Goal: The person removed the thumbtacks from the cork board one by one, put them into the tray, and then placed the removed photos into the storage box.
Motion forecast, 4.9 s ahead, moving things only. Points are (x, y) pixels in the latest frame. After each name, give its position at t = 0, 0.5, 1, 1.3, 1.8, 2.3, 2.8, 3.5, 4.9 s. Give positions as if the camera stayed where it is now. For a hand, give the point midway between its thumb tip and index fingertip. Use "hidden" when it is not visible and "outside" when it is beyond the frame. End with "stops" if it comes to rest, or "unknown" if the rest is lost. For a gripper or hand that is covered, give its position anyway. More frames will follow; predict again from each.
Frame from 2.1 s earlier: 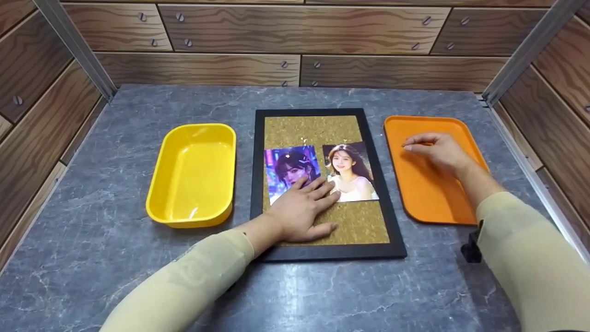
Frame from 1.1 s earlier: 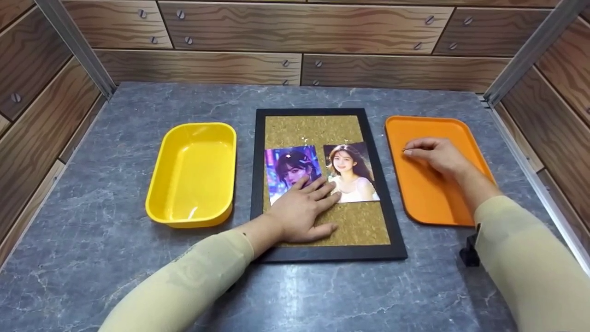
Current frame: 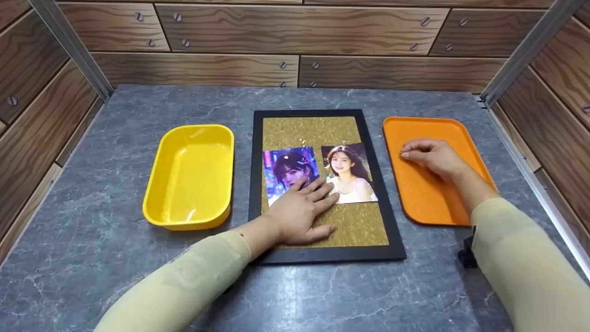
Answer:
right hand: (407, 158) (407, 158) (407, 155) (407, 148) (396, 140) (376, 141) (369, 145) (365, 148) (368, 143)

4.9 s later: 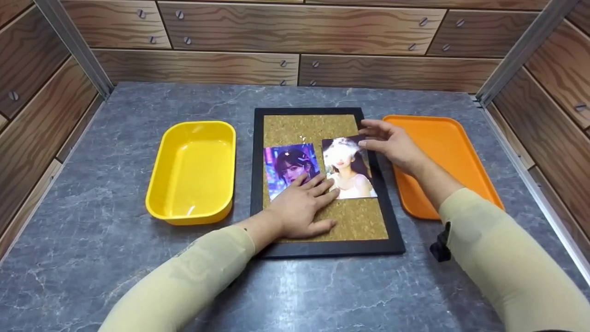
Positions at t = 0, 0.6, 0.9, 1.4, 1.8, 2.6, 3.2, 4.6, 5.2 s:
photo of a woman in a white top: (348, 168) (348, 167) (349, 167) (349, 168) (349, 169) (349, 169) (351, 164) (338, 146) (323, 143)
right hand: (367, 140) (370, 155) (369, 163) (370, 169) (370, 170) (370, 171) (371, 168) (364, 154) (349, 152)

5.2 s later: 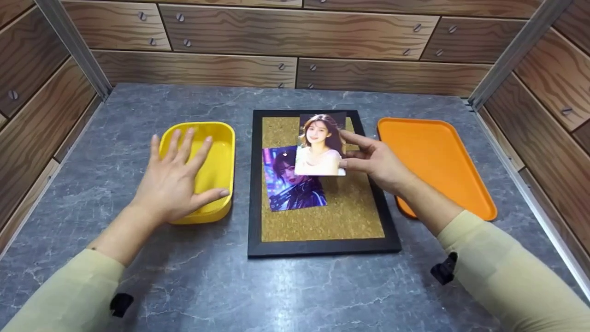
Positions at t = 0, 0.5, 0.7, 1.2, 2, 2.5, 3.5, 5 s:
photo of a woman in a white top: (321, 144) (303, 145) (297, 144) (281, 145) (254, 145) (242, 147) (224, 152) (205, 164)
left hand: (231, 168) (203, 181) (196, 183) (194, 188) stops
right hand: (346, 153) (329, 153) (323, 153) (308, 152) (282, 152) (270, 153) (252, 158) (233, 171)

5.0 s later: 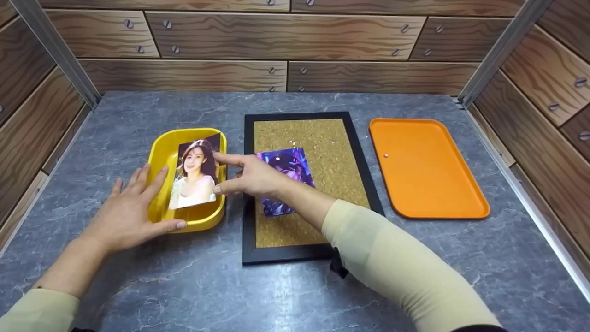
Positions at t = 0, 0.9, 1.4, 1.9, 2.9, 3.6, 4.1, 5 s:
photo of a woman in a white top: (196, 172) (191, 176) (188, 180) (191, 181) (191, 190) stops
right hand: (225, 177) (219, 182) (214, 185) (214, 185) (233, 170) (279, 152) (297, 144) (311, 142)

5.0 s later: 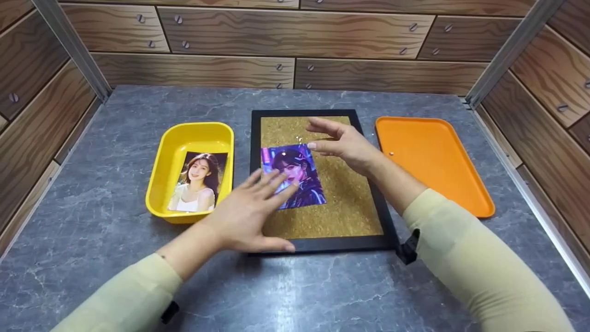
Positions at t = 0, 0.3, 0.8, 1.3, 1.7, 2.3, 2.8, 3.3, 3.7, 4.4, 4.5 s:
right hand: (317, 138) (316, 136) (312, 131) (312, 131) (308, 136) (302, 140) (297, 148) (294, 153) stops

